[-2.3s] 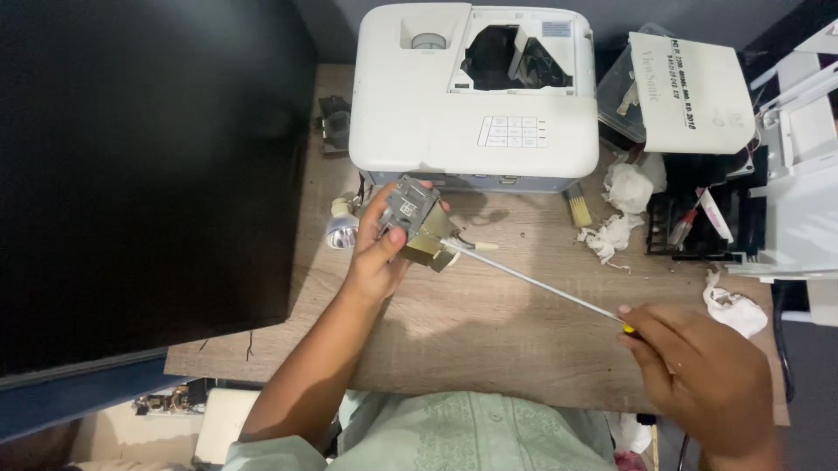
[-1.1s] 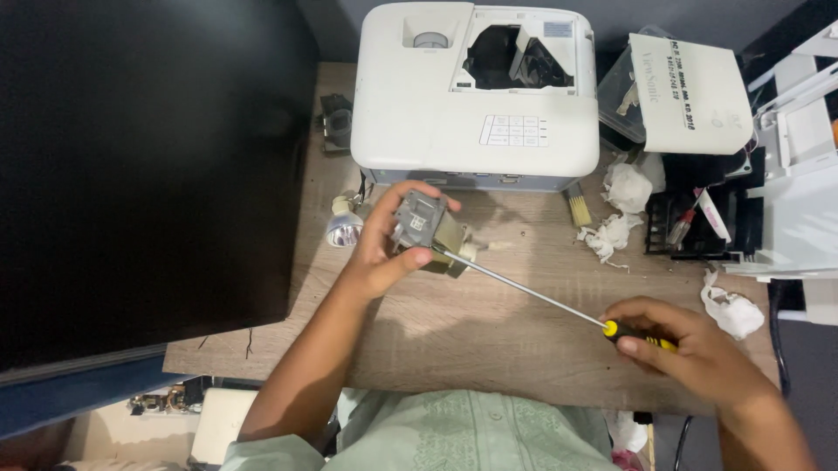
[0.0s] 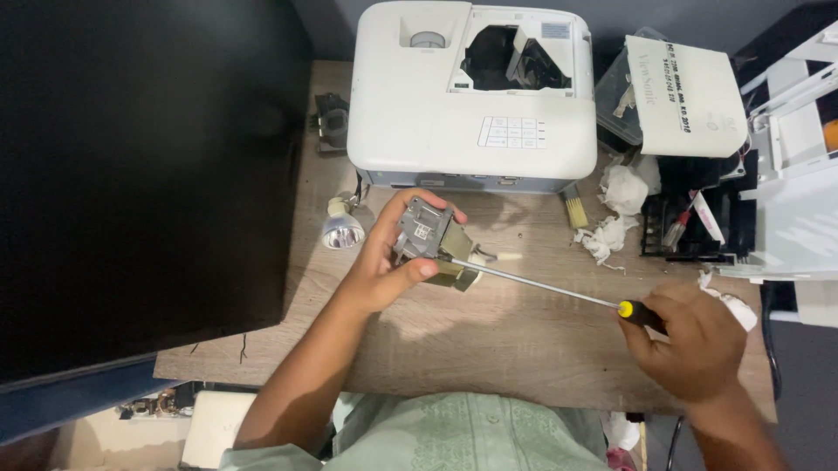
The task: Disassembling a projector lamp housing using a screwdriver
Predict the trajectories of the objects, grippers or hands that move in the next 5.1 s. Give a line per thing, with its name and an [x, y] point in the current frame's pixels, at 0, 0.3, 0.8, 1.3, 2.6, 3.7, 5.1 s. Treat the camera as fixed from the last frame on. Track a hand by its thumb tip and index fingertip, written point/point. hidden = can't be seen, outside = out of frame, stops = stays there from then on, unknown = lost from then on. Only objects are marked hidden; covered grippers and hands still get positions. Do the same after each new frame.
long screwdriver with black and yellow handle: [592, 300] [597, 283] [594, 288] [605, 284] [617, 280] [607, 279] [571, 293]
beige reflector lamp with wire connector: [454, 255] [450, 243] [458, 246] [461, 247] [466, 247] [471, 243] [455, 225]
left hand: [435, 265]/[441, 209] [437, 251]/[432, 198] [444, 255]/[438, 199] [463, 262]/[443, 208] [465, 261]/[446, 208] [470, 262]/[448, 205] [453, 231]/[423, 187]
right hand: [623, 305]/[650, 301] [637, 310]/[634, 279] [630, 310]/[607, 273] [662, 271]/[613, 266] [607, 267]/[618, 287] [574, 274]/[568, 268] [513, 273]/[509, 261]

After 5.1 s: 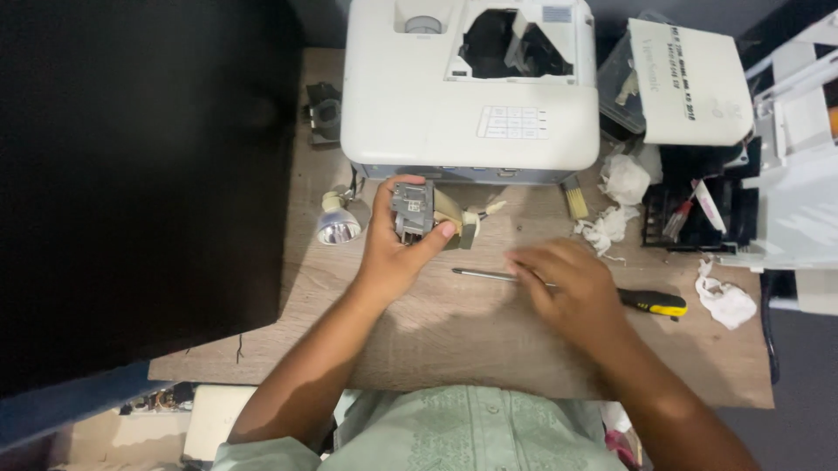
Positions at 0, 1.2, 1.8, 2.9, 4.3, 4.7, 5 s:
long screwdriver with black and yellow handle: [570, 288] [573, 288] [573, 288] [587, 292] [523, 310] [512, 300] [510, 300]
gray lamp housing frame: [412, 209] [419, 218] [416, 214] [424, 214] [387, 187] [381, 190] [378, 190]
beige reflector lamp with wire connector: [452, 220] [454, 212] [456, 222] [459, 225] [406, 225] stops
left hand: [450, 227]/[418, 181] [462, 240]/[414, 185] [457, 240]/[424, 185] [464, 245]/[428, 184] [384, 187]/[401, 177] [383, 190]/[400, 189] [378, 189]/[397, 187]
right hand: [511, 269]/[507, 256] [523, 212]/[532, 202] [517, 230]/[520, 218] [619, 310]/[614, 298] [546, 346]/[545, 328] [533, 334]/[532, 315] [531, 334]/[527, 316]

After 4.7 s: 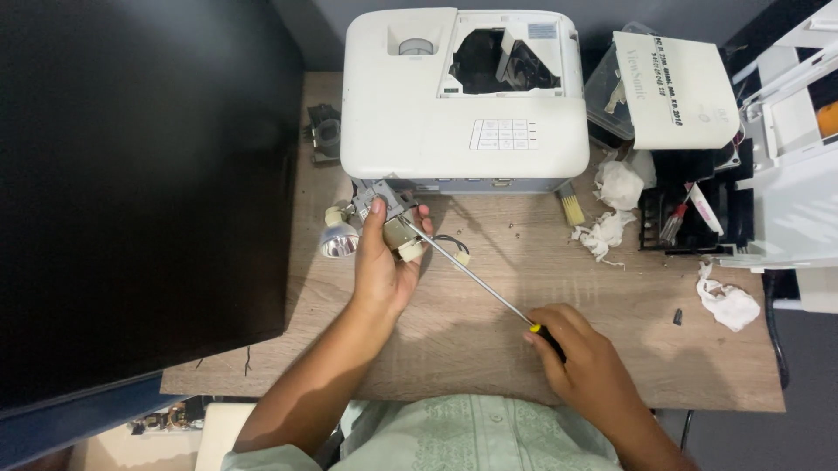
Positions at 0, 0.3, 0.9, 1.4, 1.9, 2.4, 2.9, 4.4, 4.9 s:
long screwdriver with black and yellow handle: [507, 304] [505, 303] [500, 300] [498, 306] [489, 315] [506, 298] [511, 298] [504, 302] [510, 307]
gray lamp housing frame: [378, 201] [375, 201] [373, 199] [372, 200] [368, 202] [369, 210] [367, 217] [374, 217] [384, 220]
left hand: [380, 201]/[396, 200] [374, 200]/[393, 198] [366, 199]/[381, 198] [366, 199]/[382, 192] [361, 203]/[377, 195] [368, 211]/[381, 200] [370, 214]/[367, 200] [377, 216]/[371, 202] [388, 218]/[377, 204]
right hand: [529, 337]/[528, 318] [527, 336]/[523, 319] [523, 331]/[519, 314] [522, 339]/[512, 320] [533, 350]/[492, 336] [529, 336]/[542, 290] [541, 326]/[554, 317] [531, 338]/[513, 303] [544, 349]/[518, 308]

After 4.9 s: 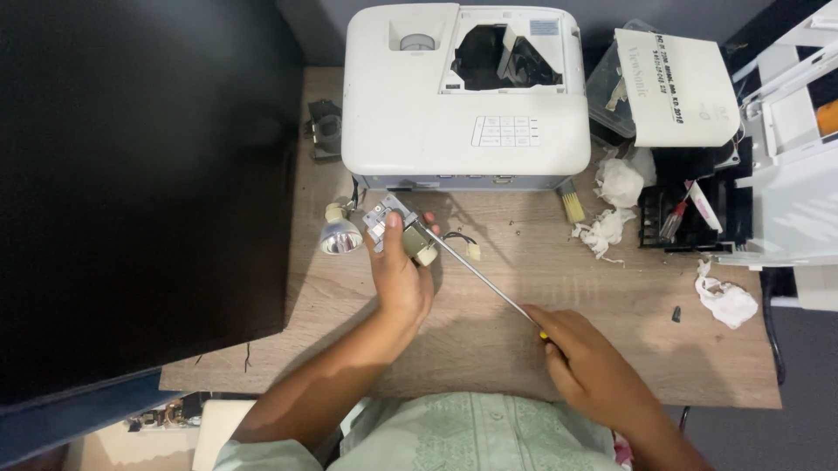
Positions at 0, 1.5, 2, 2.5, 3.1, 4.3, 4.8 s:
long screwdriver with black and yellow handle: [515, 306] [526, 296] [513, 292] [521, 292] [518, 296] [536, 288] [547, 292]
right hand: [549, 348]/[522, 307] [565, 331]/[558, 326] [541, 328]/[555, 322] [560, 319]/[576, 325] [552, 333]/[558, 310] [575, 316]/[547, 286] [583, 312]/[568, 295]

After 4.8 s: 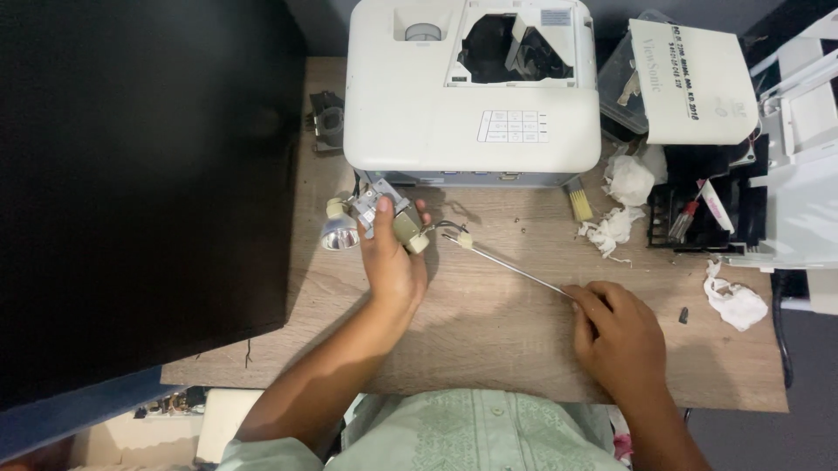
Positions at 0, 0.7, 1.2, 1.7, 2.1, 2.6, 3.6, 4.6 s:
gray lamp housing frame: [377, 204] [421, 221] [419, 220] [422, 221] [424, 222] [424, 222] [364, 195] [419, 199]
beige reflector lamp with wire connector: [407, 229] [443, 251] [441, 249] [445, 250] [445, 251] [444, 251] [394, 222] [431, 236]
left hand: [385, 201]/[379, 191] [424, 216]/[414, 215] [423, 215]/[410, 216] [426, 215]/[415, 217] [429, 220]/[414, 214] [428, 216]/[414, 216] [369, 186]/[368, 186] [387, 200]/[422, 200]
right hand: [583, 306]/[569, 289] [450, 241]/[458, 231] [446, 236]/[454, 228] [448, 236]/[455, 227] [450, 238]/[457, 226] [452, 239]/[457, 231] [480, 239]/[466, 231] [424, 283]/[449, 222]

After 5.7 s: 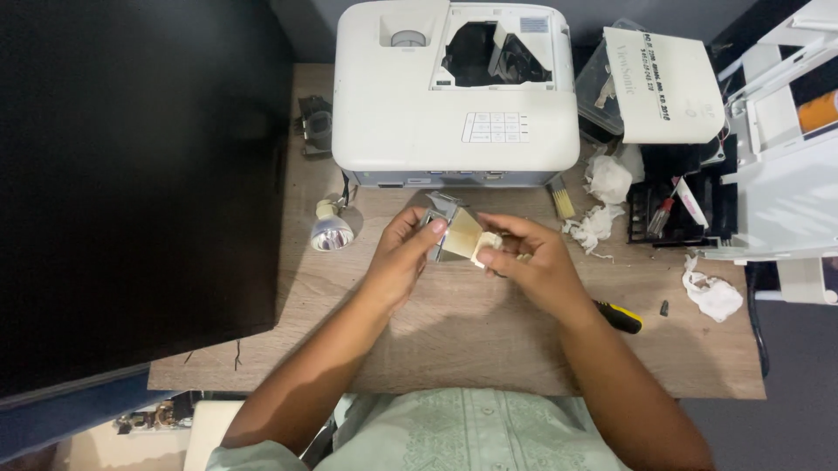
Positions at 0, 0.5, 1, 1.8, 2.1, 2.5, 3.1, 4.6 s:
gray lamp housing frame: [440, 220] [433, 219] [438, 222] [432, 229] [435, 231] [440, 237] [451, 233] [453, 247]
beige reflector lamp with wire connector: [469, 238] [463, 238] [469, 235] [468, 240] [471, 242] [474, 243] [502, 244] [578, 248]
left hand: [447, 217]/[447, 217] [442, 212]/[435, 224] [443, 206]/[442, 223] [444, 224]/[445, 209] [449, 228]/[443, 206] [443, 224]/[449, 209] [431, 219]/[446, 209] [428, 238]/[461, 225]
right hand: [482, 257]/[485, 218] [459, 274]/[473, 203] [465, 260]/[478, 206] [477, 266]/[477, 212] [480, 271]/[482, 213] [482, 271]/[480, 214] [500, 270]/[506, 211] [563, 243]/[544, 224]

